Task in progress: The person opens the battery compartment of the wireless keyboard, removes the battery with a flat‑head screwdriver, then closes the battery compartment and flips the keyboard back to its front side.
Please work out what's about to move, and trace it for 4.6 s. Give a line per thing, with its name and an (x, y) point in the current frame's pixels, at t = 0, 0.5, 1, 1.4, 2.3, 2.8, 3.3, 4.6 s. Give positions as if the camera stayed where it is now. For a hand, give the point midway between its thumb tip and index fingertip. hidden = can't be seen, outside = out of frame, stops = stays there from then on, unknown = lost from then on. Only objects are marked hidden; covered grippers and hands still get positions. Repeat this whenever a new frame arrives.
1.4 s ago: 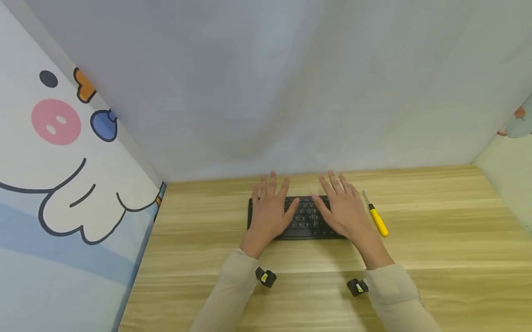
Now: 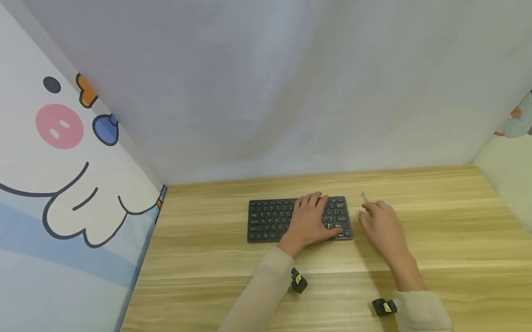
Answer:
black wireless keyboard: (299, 219) (299, 220) (299, 220) (299, 219) (297, 213) (296, 207) (295, 198) (293, 198)
left hand: (327, 209) (334, 213) (338, 213) (339, 212) (336, 201) (334, 190) (328, 178) (309, 168)
right hand: (353, 207) (363, 211) stops

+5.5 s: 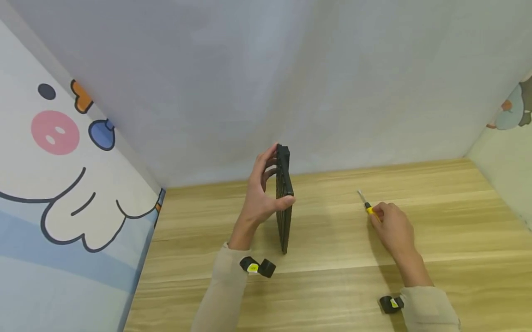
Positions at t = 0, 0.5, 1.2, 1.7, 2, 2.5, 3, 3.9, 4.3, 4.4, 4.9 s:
black wireless keyboard: (284, 200) (284, 201) (289, 199) (293, 196) (295, 197) (293, 197) (289, 198) (286, 202) (283, 202) (281, 202) (279, 204)
left hand: (281, 167) (276, 169) (281, 168) (285, 167) (286, 167) (283, 167) (273, 168) (249, 177) (240, 181) (236, 183) (231, 191)
right hand: (363, 211) (364, 210) (327, 210) (303, 217) (298, 221) (294, 224) (294, 227) (307, 220) (310, 218) (311, 217) (314, 213)

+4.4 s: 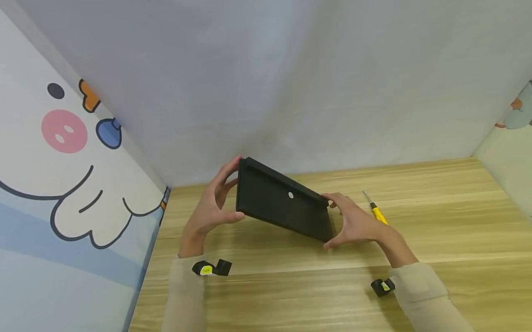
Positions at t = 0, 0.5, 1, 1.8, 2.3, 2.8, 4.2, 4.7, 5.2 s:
black wireless keyboard: (285, 202) (283, 203) (283, 207) (285, 214) (285, 217) stops
left hand: (240, 182) (234, 190) (233, 198) (238, 210) (240, 216) (242, 219) (244, 213) (256, 206) (276, 205)
right hand: (315, 217) (318, 213) (319, 212) (321, 212) (319, 212) (318, 212) (315, 203) (311, 200) (309, 201)

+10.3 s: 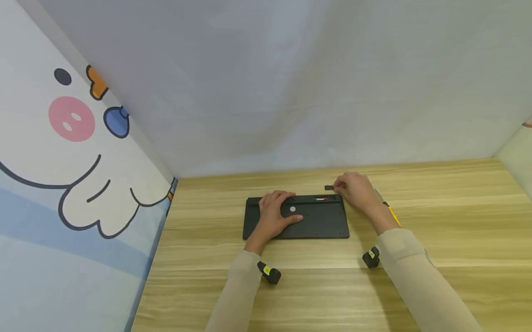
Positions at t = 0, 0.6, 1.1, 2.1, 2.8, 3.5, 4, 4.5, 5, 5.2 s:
yellow-handled screwdriver: (391, 210) hidden hidden (389, 211) (391, 212) (388, 202) (383, 196) (375, 194) (369, 192) (365, 191)
right hand: (327, 187) (333, 187) (346, 190) (375, 204) (378, 208) (376, 199) (370, 192) (360, 191) (353, 190) (351, 190)

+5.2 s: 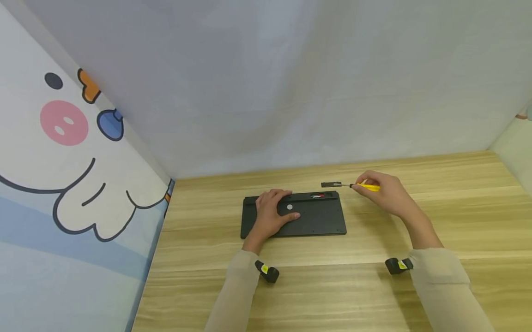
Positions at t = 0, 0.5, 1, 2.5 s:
yellow-handled screwdriver: (362, 186) (352, 187) (348, 190) (334, 186)
right hand: (347, 186) (338, 188) (335, 191) (325, 189)

